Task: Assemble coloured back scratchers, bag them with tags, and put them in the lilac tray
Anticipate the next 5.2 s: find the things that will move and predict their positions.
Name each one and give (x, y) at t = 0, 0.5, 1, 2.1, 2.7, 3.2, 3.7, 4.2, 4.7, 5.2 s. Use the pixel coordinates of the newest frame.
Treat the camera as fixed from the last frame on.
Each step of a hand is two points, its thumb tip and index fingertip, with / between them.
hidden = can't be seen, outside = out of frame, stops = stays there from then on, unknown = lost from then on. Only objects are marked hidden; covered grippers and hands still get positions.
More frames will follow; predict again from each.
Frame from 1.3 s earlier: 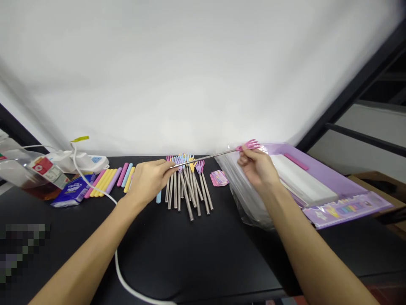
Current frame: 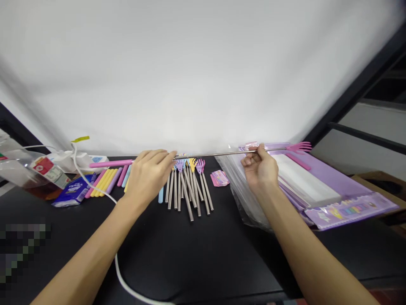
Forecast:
pink telescopic back scratcher: (202, 156) (186, 161) (177, 161) (200, 158) (202, 157) (210, 158) (211, 162) (207, 157) (188, 160) (202, 156)
left hand: (173, 161)/(176, 156) (169, 160)/(173, 166) (175, 161)/(180, 164) (182, 161)/(187, 157) (175, 160)/(179, 158) (188, 164)/(190, 162) (194, 167)/(197, 166) (189, 163)/(190, 160) (187, 161)/(193, 157) (172, 157)/(179, 157)
right hand: (260, 135)/(255, 149) (294, 131)/(270, 147) (285, 140)/(272, 154) (291, 141)/(276, 151) (277, 141)/(263, 152) (268, 139)/(252, 154) (248, 143)/(235, 157) (242, 142)/(235, 156) (271, 137)/(259, 150) (314, 147)/(295, 150)

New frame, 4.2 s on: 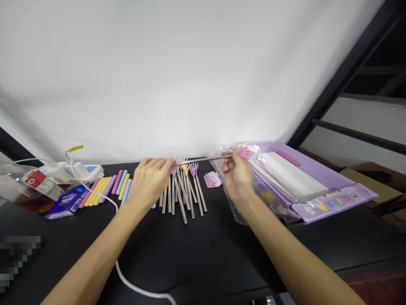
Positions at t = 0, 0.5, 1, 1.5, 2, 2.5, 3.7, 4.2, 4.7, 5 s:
pink telescopic back scratcher: (197, 161) (179, 165) (193, 160) (185, 160) (199, 165) (213, 166) (190, 162) (182, 161) (169, 172) (201, 160)
left hand: (180, 167)/(181, 165) (178, 166)/(184, 162) (163, 163)/(170, 162) (173, 163)/(177, 161) (178, 168)/(182, 162) (186, 175)/(182, 173) (172, 166)/(176, 164) (170, 165)/(175, 163) (180, 168)/(187, 165) (167, 166)/(168, 163)
right hand: (228, 145)/(223, 158) (256, 138)/(246, 151) (297, 145)/(279, 149) (284, 142)/(263, 152) (267, 142)/(249, 156) (269, 141)/(251, 150) (261, 137)/(250, 152) (289, 138)/(271, 150) (261, 140)/(246, 155) (279, 141)/(262, 153)

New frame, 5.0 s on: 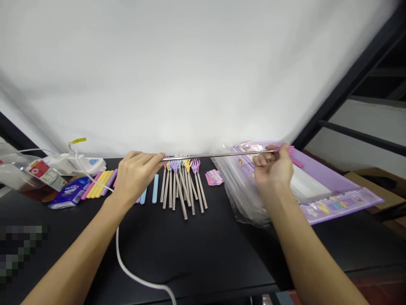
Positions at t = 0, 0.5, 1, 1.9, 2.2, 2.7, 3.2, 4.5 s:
pink telescopic back scratcher: (203, 156) (198, 170) (181, 170) (180, 173) (180, 172) (187, 171) (180, 171) (201, 176)
clear plastic sleeve bag: hidden hidden hidden (242, 185) (242, 184) (221, 169) (186, 184) (162, 172)
left hand: (168, 161)/(170, 158) (195, 170)/(191, 171) (185, 172)/(178, 171) (181, 174)/(178, 176) (181, 174)/(178, 177) (190, 165)/(197, 173) (183, 164)/(187, 165) (161, 153)/(151, 137)
right hand: (284, 140)/(266, 151) (216, 152)/(205, 164) (207, 158)/(215, 168) (237, 171)/(238, 165) (242, 168)/(239, 166) (214, 164)/(208, 164) (183, 182)/(181, 185) (206, 184)/(205, 182)

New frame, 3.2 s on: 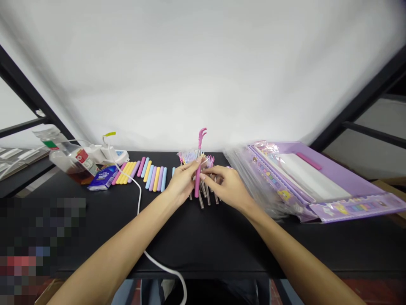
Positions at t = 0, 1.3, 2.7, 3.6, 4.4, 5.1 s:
pink telescopic back scratcher: (199, 164) (218, 170) (225, 175) (226, 174) (206, 174) (203, 157)
clear plastic sleeve bag: (204, 176) (184, 164) (187, 160) (188, 159) (185, 158) (202, 155)
left hand: (202, 158)/(206, 159) (183, 147)/(174, 133) (188, 153)/(174, 143) (191, 154)/(175, 139) (195, 155)/(183, 144) (218, 173)/(211, 160)
right hand: (202, 174)/(200, 177) (224, 177)/(221, 176) (231, 177)/(229, 182) (231, 178)/(233, 177) (234, 204)/(217, 181) (215, 181)/(233, 178)

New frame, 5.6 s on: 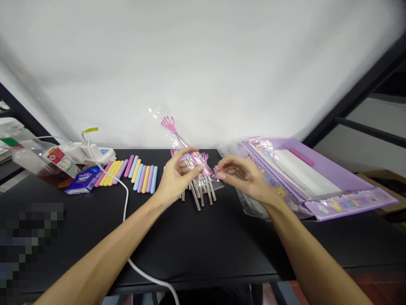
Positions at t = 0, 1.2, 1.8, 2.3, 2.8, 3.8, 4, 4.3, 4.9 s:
pink telescopic back scratcher: (193, 154) (197, 185) (204, 214) (206, 223) (206, 226) (208, 241) (209, 240) (208, 237) (212, 218)
clear plastic sleeve bag: (189, 149) (197, 185) (204, 216) (207, 225) (207, 226) (208, 237) (209, 237) (208, 234) (213, 220)
pink paper tag: (220, 171) (220, 171) (222, 171) (222, 171) (223, 168) (215, 161) (213, 164) (211, 169) (200, 157)
left hand: (206, 167)/(199, 150) (180, 147)/(176, 140) (201, 167)/(193, 159) (204, 173)/(198, 143) (204, 175)/(197, 145) (216, 185)/(209, 147) (217, 184)/(211, 147) (215, 181)/(201, 142) (209, 170)/(190, 138)
right hand: (218, 176)/(217, 173) (216, 212)/(223, 206) (223, 173)/(226, 168) (224, 173)/(224, 168) (226, 167)/(227, 163) (228, 159)/(220, 158) (223, 164)/(215, 162) (219, 168)/(216, 159) (209, 174)/(215, 176)

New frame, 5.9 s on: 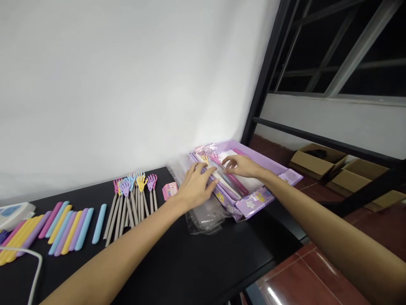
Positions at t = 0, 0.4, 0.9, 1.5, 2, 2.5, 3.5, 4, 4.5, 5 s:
pink telescopic back scratcher: (230, 175) (231, 176) (225, 178) (217, 181) stops
clear plastic sleeve bag: (228, 173) (230, 174) (224, 176) (214, 180) stops
light blue handle grip: (100, 223) (100, 223) (100, 223) (100, 223) (100, 223) (100, 223) hidden hidden (103, 207) (108, 211)
metal rod with blue claw: hidden hidden hidden hidden hidden hidden (144, 203) (142, 194) (163, 180) (161, 183)
left hand: (217, 179)/(217, 168) (213, 178)/(216, 168) (139, 176)/(145, 178) (129, 207)/(132, 200) (110, 203)/(114, 203) (103, 213)/(108, 198) (123, 204)/(118, 201) (116, 203)/(120, 199) (116, 201)/(125, 183) (118, 204)/(130, 190)
right hand: (224, 171)/(222, 165) (221, 161)/(220, 160) (153, 157)/(153, 157) (160, 207)/(157, 204) (155, 205)/(151, 205) (144, 210)/(144, 206) (139, 202)/(141, 197) (139, 198)/(139, 184) (155, 169)/(160, 179) (156, 163)/(156, 181)

